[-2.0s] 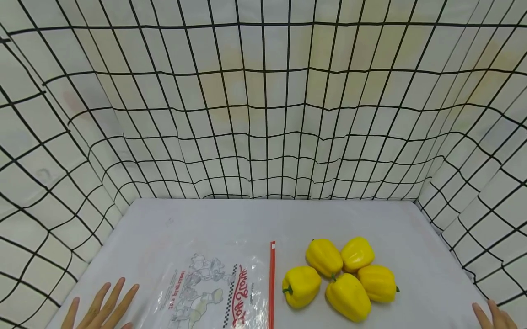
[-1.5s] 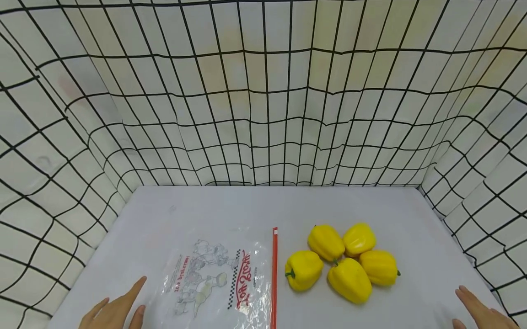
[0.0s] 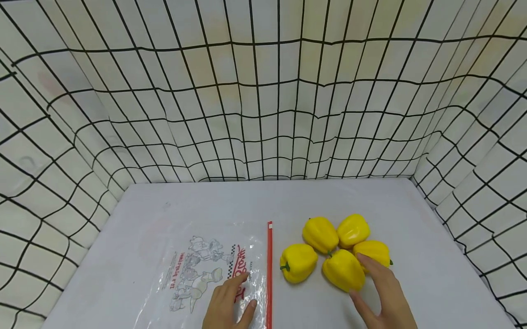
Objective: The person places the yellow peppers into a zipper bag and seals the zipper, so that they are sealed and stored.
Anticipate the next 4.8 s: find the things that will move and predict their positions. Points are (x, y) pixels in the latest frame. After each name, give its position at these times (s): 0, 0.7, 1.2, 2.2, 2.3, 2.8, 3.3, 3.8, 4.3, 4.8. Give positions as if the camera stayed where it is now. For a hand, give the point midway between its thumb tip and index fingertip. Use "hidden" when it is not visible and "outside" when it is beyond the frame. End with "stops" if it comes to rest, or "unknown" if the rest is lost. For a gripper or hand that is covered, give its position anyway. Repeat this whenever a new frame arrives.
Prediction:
yellow bell pepper: (298, 263) (298, 263) (298, 263) (292, 262) (292, 262) (290, 264) (290, 258) (286, 262) (285, 263) (279, 271)
left hand: (245, 289) (258, 287) (261, 288) (256, 281) (255, 281) (255, 283) (260, 289) (260, 289) (258, 283) (251, 275)
right hand: (343, 275) (314, 269) (299, 266) (282, 265) (283, 266) (281, 266) (280, 262) (279, 262) (277, 263) (269, 271)

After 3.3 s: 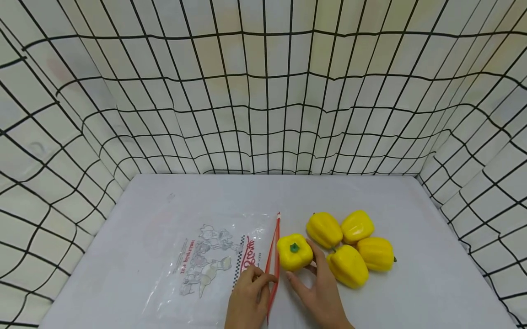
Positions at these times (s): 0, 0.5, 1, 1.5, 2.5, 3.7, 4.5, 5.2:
yellow bell pepper: (294, 252) (290, 256) (289, 257) (283, 265) (278, 267) (265, 265) (247, 263) (239, 259)
left hand: (264, 281) (264, 281) (262, 275) (255, 268) (261, 272) (263, 276) (257, 273) (249, 266)
right hand: (284, 256) (283, 256) (281, 256) (273, 264) (272, 265) (268, 272) (258, 278) (261, 278)

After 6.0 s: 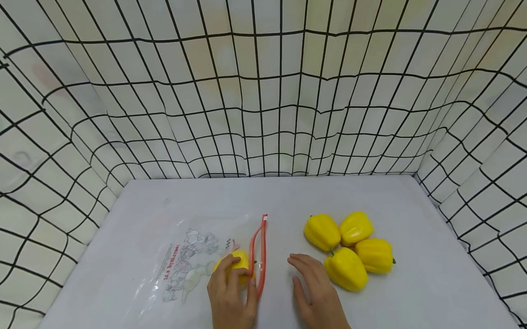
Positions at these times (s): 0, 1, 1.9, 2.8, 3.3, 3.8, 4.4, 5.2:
yellow bell pepper: (347, 269) (336, 265) (332, 268) (312, 271) (306, 269) (300, 268) (295, 267) (282, 269)
right hand: (280, 267) (320, 252) (316, 261) (300, 258) (300, 258) (300, 261) (295, 256) (286, 266)

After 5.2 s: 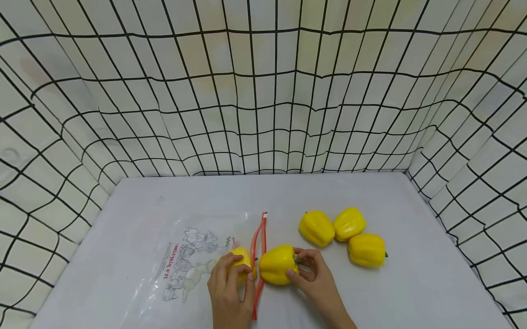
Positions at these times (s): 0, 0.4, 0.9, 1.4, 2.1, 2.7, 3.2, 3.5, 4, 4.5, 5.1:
yellow bell pepper: (278, 265) (272, 269) (270, 272) (266, 271) (256, 268) (238, 263) (233, 254) stops
right hand: (282, 262) (276, 264) (271, 264) (266, 268) (258, 272) (247, 285) (244, 289) (253, 280) (247, 285) (245, 289) (258, 277)

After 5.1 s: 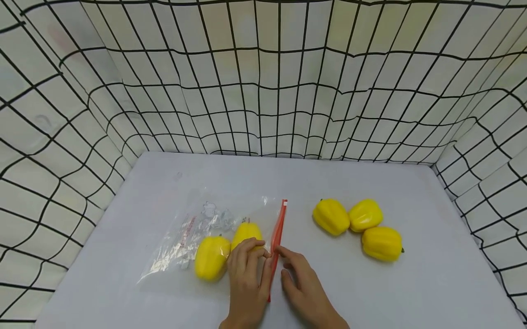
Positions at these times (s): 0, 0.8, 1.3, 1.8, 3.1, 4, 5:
yellow bell pepper: (331, 217) (331, 217) (331, 217) (328, 215) (326, 216) (305, 228) (290, 235)
right hand: (270, 260) (308, 229) (315, 218) (315, 218) (317, 215) (299, 222) (285, 228)

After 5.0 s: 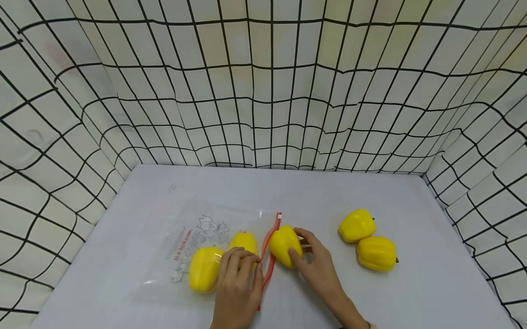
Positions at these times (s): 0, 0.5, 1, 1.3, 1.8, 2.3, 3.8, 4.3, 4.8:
yellow bell pepper: (286, 246) (283, 249) (278, 251) (274, 254) (268, 255) (261, 253) (248, 252) (241, 253) (242, 252)
right hand: (280, 238) (277, 240) (274, 242) (275, 243) (270, 246) (265, 249) (255, 252) (253, 256) (263, 250)

